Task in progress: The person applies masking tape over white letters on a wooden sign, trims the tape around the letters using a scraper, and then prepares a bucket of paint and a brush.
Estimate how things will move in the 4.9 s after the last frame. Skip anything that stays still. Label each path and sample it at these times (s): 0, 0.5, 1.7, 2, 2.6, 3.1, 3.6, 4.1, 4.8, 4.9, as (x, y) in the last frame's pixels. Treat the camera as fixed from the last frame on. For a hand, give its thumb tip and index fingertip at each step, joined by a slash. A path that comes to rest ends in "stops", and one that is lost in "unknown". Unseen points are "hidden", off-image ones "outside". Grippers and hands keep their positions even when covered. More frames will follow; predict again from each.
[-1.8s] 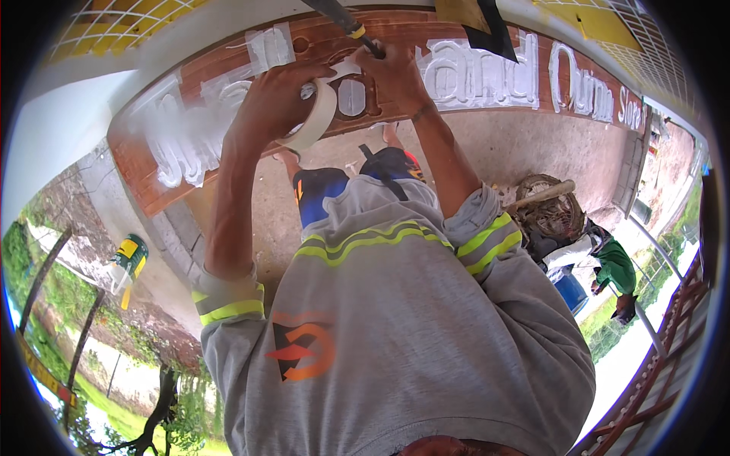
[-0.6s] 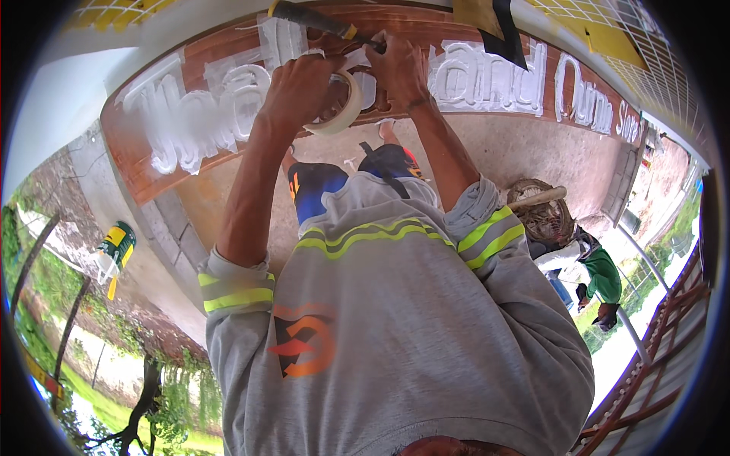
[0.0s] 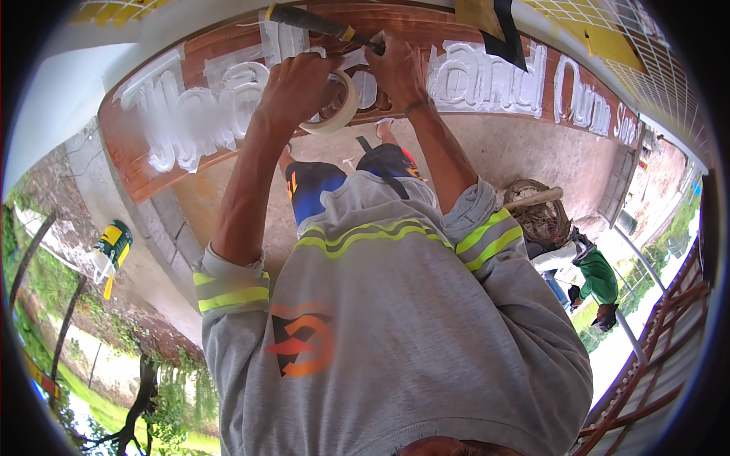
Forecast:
chisel scraper with black and yellow handle: (327, 27) (327, 27) (351, 19) (499, 63) (423, 43) (414, 32) (415, 61) (425, 66) (432, 74) (434, 77)
left hand: (330, 84)/(339, 61) (326, 84)/(338, 61) (324, 83)/(335, 62) (324, 82)/(341, 58) (320, 77)/(338, 60) stops
right hand: (366, 45)/(376, 42) (366, 50)/(375, 43) (378, 40)/(401, 38) (432, 26)/(411, 33) (361, 55)/(354, 43) (355, 62)/(348, 49) (358, 70)/(347, 54) (356, 72)/(351, 58) (356, 67)/(356, 63) (357, 64)/(357, 61)

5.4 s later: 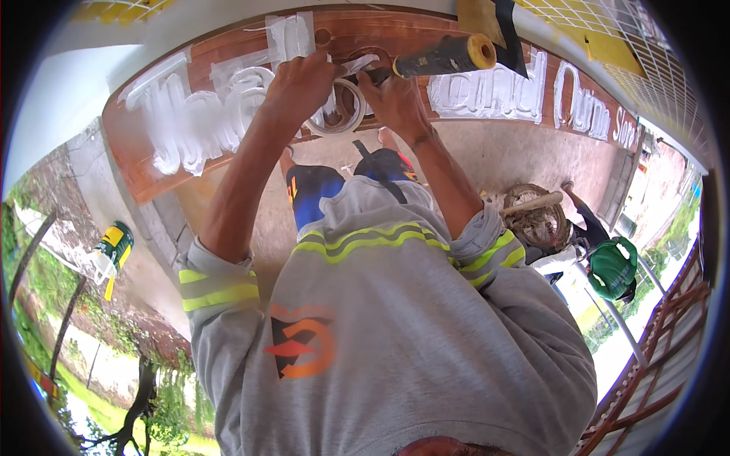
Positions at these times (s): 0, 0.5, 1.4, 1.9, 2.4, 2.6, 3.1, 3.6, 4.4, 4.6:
chisel scraper with black and yellow handle: (424, 62) (435, 70) (441, 73) (433, 54) (435, 48) (453, 52) (435, 59) (439, 61) (444, 72) (440, 75)
right hand: (363, 82)/(357, 72) (361, 71)/(361, 62) (361, 67)/(359, 52) (358, 63)/(358, 55) (362, 65)/(361, 53) (368, 54)/(369, 55) (359, 61)/(362, 62) stops

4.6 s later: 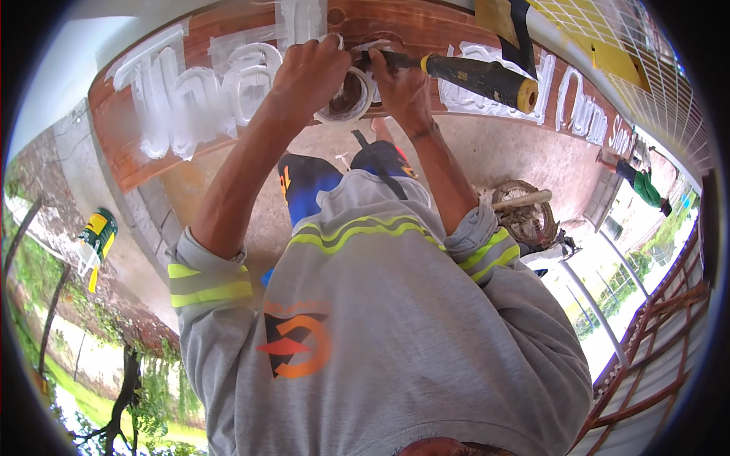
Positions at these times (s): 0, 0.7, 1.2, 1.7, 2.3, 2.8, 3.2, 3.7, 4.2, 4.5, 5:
masking tape roll: (344, 96) (330, 89) (331, 91) (335, 67) outside outside stops
chisel scraper with black and yellow handle: (454, 70) outside outside (493, 5) (531, 56) outside (334, 10) (343, 9) stops
left hand: (334, 62)/(356, 48) (325, 62)/(346, 46) (330, 68)/(350, 50) (339, 42)/(348, 6) outside (396, 49)/(394, 33) (354, 35)/(351, 32) (350, 39)/(348, 33) (352, 41)/(344, 39) stops
right hand: (374, 51)/(375, 52) (423, 37)/(410, 29) (378, 38)/(380, 41) (474, 44)/(473, 46) (501, 86)/(495, 88) (414, 44)/(413, 47) (375, 38)/(382, 34) stops

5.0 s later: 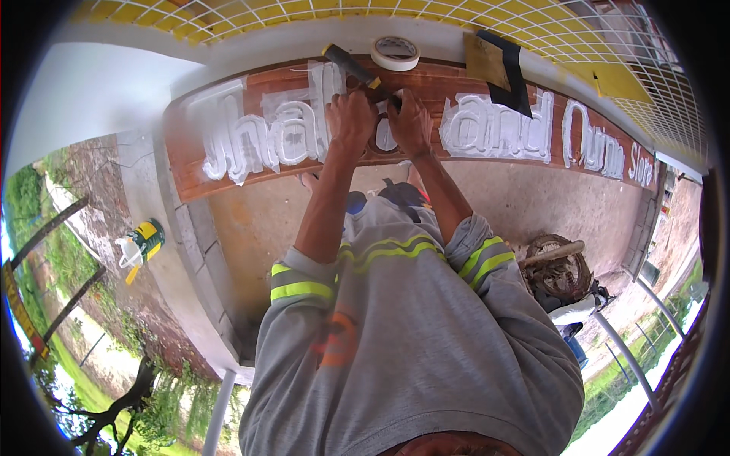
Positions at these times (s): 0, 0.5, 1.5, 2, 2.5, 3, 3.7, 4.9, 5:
chisel scraper with black and yellow handle: (362, 73) (361, 74) (371, 67) (370, 69) (371, 64) (445, 80) (552, 151) (493, 98) (479, 76)
left hand: (371, 103)/(365, 99) (371, 103)/(364, 97) (361, 133)/(369, 105) (364, 132)/(370, 108) (363, 105)/(351, 93) (377, 110)/(386, 99) (352, 131)/(363, 102) (370, 116)/(363, 112) (369, 111)/(359, 110)
right hand: (391, 100)/(398, 96) (391, 99)/(397, 95) (386, 101)/(401, 93) (389, 106)/(401, 94) (385, 101)/(401, 92) (443, 98)/(445, 102) (522, 148)/(501, 142) (418, 106)/(413, 98) (413, 104)/(405, 95)

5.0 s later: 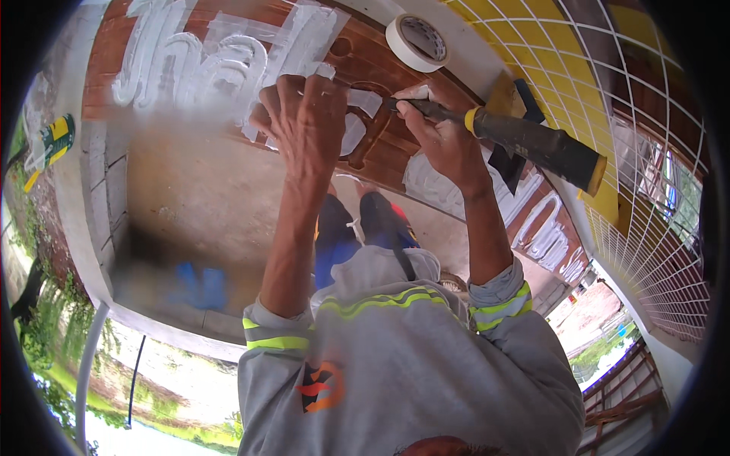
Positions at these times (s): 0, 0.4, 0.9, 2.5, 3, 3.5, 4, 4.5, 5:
chisel scraper with black and yellow handle: (502, 131) (507, 94) (401, 38) (383, 64) (370, 71) (439, 34) (408, 51) (402, 50) (443, 47)
left hand: (342, 93)/(330, 85) (350, 89)/(322, 76) (332, 108)/(343, 92) (340, 104)/(352, 92) (340, 109)/(346, 93) (341, 103)/(348, 89) (337, 106)/(349, 93) (337, 105)/(349, 93) (345, 94)/(347, 87)
right hand: (401, 113)/(399, 98) (401, 95)/(394, 81) (360, 73)/(372, 69) (365, 69)/(377, 65) (358, 84)/(365, 75) (365, 78)/(366, 67) (364, 81)/(369, 73) (362, 84)/(365, 75) (366, 91)/(368, 78)

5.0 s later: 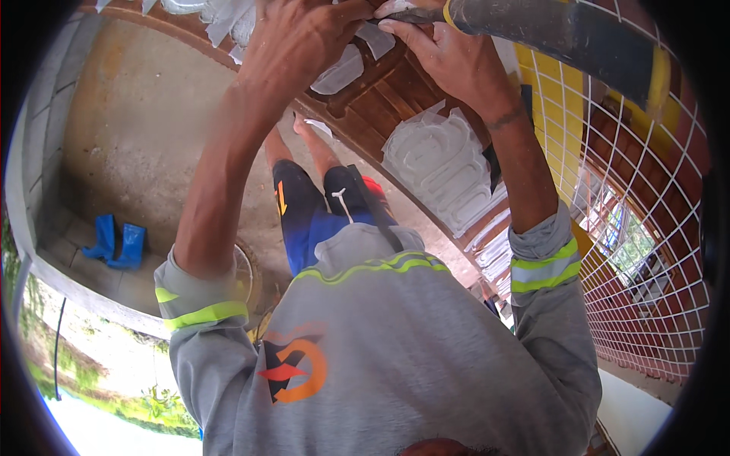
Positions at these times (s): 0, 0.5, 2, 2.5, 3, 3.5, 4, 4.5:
chisel scraper with black and yellow handle: (502, 16) (508, 56) (530, 31) (554, 82) (532, 71) (537, 81) (536, 96) (481, 12)
left hand: (357, 25)/(363, 18) (359, 24)/(362, 20) (362, 24)/(360, 11) (371, 10)/(374, 5) (368, 16)/(375, 7) (367, 24)/(370, 17) (368, 2)/outside (352, 9)/outside
right hand: (390, 26)/(397, 15) (398, 33)/(397, 24) (413, 28)/(416, 16) (445, 45)/(444, 37) (426, 39)/(422, 32) (432, 50)/(430, 42) (435, 59)/(431, 54) (400, 12)/(402, 21)

